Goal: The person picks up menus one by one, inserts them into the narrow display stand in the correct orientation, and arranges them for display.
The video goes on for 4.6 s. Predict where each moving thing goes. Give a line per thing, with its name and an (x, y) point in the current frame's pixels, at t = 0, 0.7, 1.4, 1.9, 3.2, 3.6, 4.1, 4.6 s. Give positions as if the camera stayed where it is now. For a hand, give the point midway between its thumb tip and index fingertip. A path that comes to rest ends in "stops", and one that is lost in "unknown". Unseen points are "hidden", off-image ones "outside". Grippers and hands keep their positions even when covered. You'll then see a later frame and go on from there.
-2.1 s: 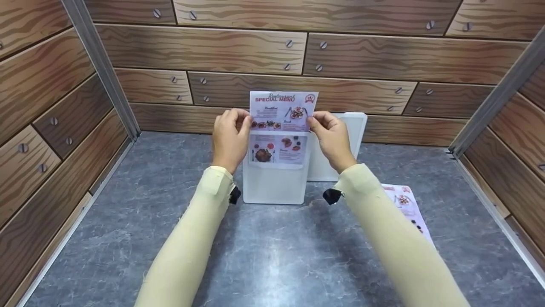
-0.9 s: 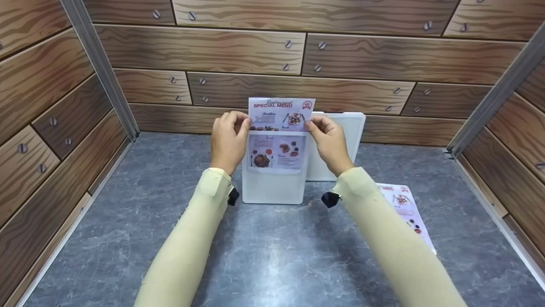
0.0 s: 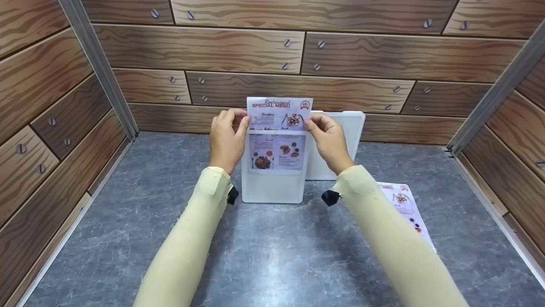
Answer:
printed paper menu sheet: (278, 136) (276, 144) (276, 147) (276, 151) (274, 160) (276, 163) stops
left hand: (257, 122) (256, 127) (256, 130) (256, 129) (258, 133) (259, 132) (260, 135) (253, 158)
right hand: (312, 127) (310, 131) (309, 133) (311, 132) (312, 133) (312, 133) (312, 135) (320, 163)

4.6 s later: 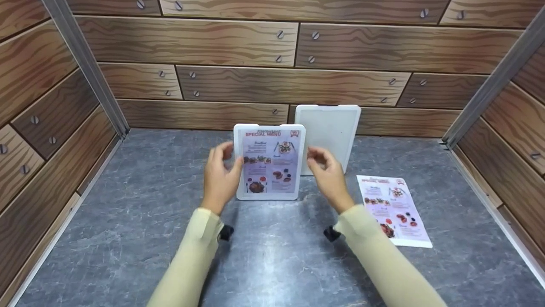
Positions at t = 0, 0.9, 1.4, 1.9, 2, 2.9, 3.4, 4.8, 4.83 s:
printed paper menu sheet: (270, 163) (260, 160) (242, 158) stops
white menu display stand: (268, 163) (259, 160) (240, 158) stops
white menu display stand: (325, 141) (325, 141) (325, 141) (325, 141) (325, 141) (325, 141) (325, 140) (330, 165) (331, 165)
left hand: (247, 154) (241, 164) (224, 162) (219, 157) (228, 157) (301, 159) (301, 154) (309, 173) (309, 173)
right hand: (315, 158) (297, 175) (280, 175) (297, 191) (311, 196) (375, 207) stops

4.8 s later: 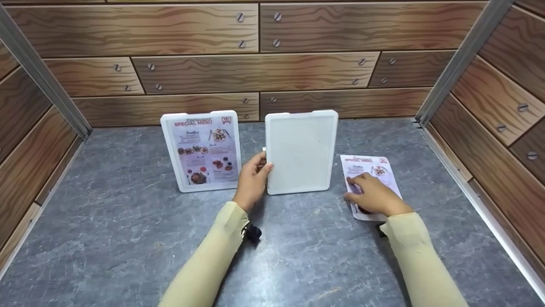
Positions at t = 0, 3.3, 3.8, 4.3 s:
white menu display stand: (301, 153) (299, 157) (300, 164) (299, 166)

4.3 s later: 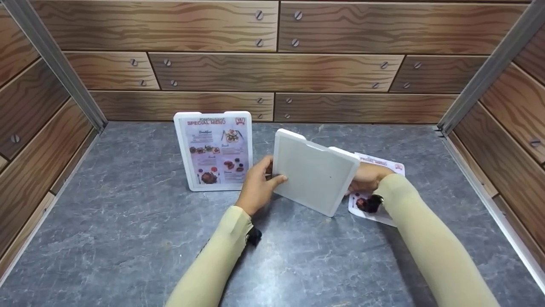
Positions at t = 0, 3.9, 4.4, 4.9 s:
white menu display stand: (313, 172) (314, 167) (314, 164) (309, 159)

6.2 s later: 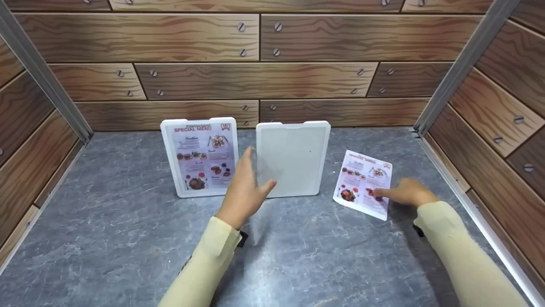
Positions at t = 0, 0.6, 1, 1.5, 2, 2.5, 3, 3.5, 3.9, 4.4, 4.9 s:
printed paper menu sheet: (364, 183) (364, 184) (367, 186) (365, 187) (364, 188) (366, 174) (382, 144) (349, 138) (309, 140) (297, 144) (296, 145)
left hand: (270, 166) (341, 205) (351, 211) (354, 219) (352, 224) (351, 213) (333, 190) (303, 167) (283, 166) (277, 170) (271, 170)
right hand: (389, 196) (391, 199) (390, 203) (389, 204) (389, 202) (392, 182) (405, 159) (373, 151) (336, 151) (329, 159) (326, 163)

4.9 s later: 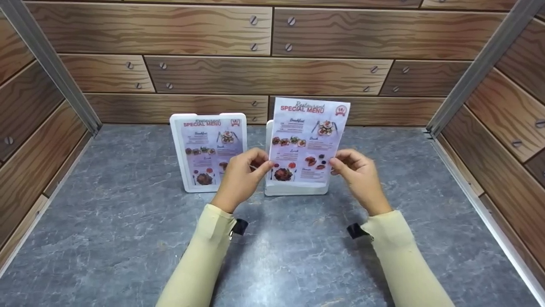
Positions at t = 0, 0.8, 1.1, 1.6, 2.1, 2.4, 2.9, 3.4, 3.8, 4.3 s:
printed paper menu sheet: (307, 143) (305, 143) (304, 145) (304, 145) (304, 145) (305, 144) (308, 140) (313, 113) (321, 93) (324, 78)
left hand: (280, 168) (280, 166) (279, 166) (278, 165) (279, 164) (279, 164) (282, 159) (280, 135) (283, 115) (284, 99)
right hand: (337, 163) (337, 163) (337, 162) (335, 164) (336, 163) (336, 163) (339, 158) (344, 134) (347, 120) (343, 114)

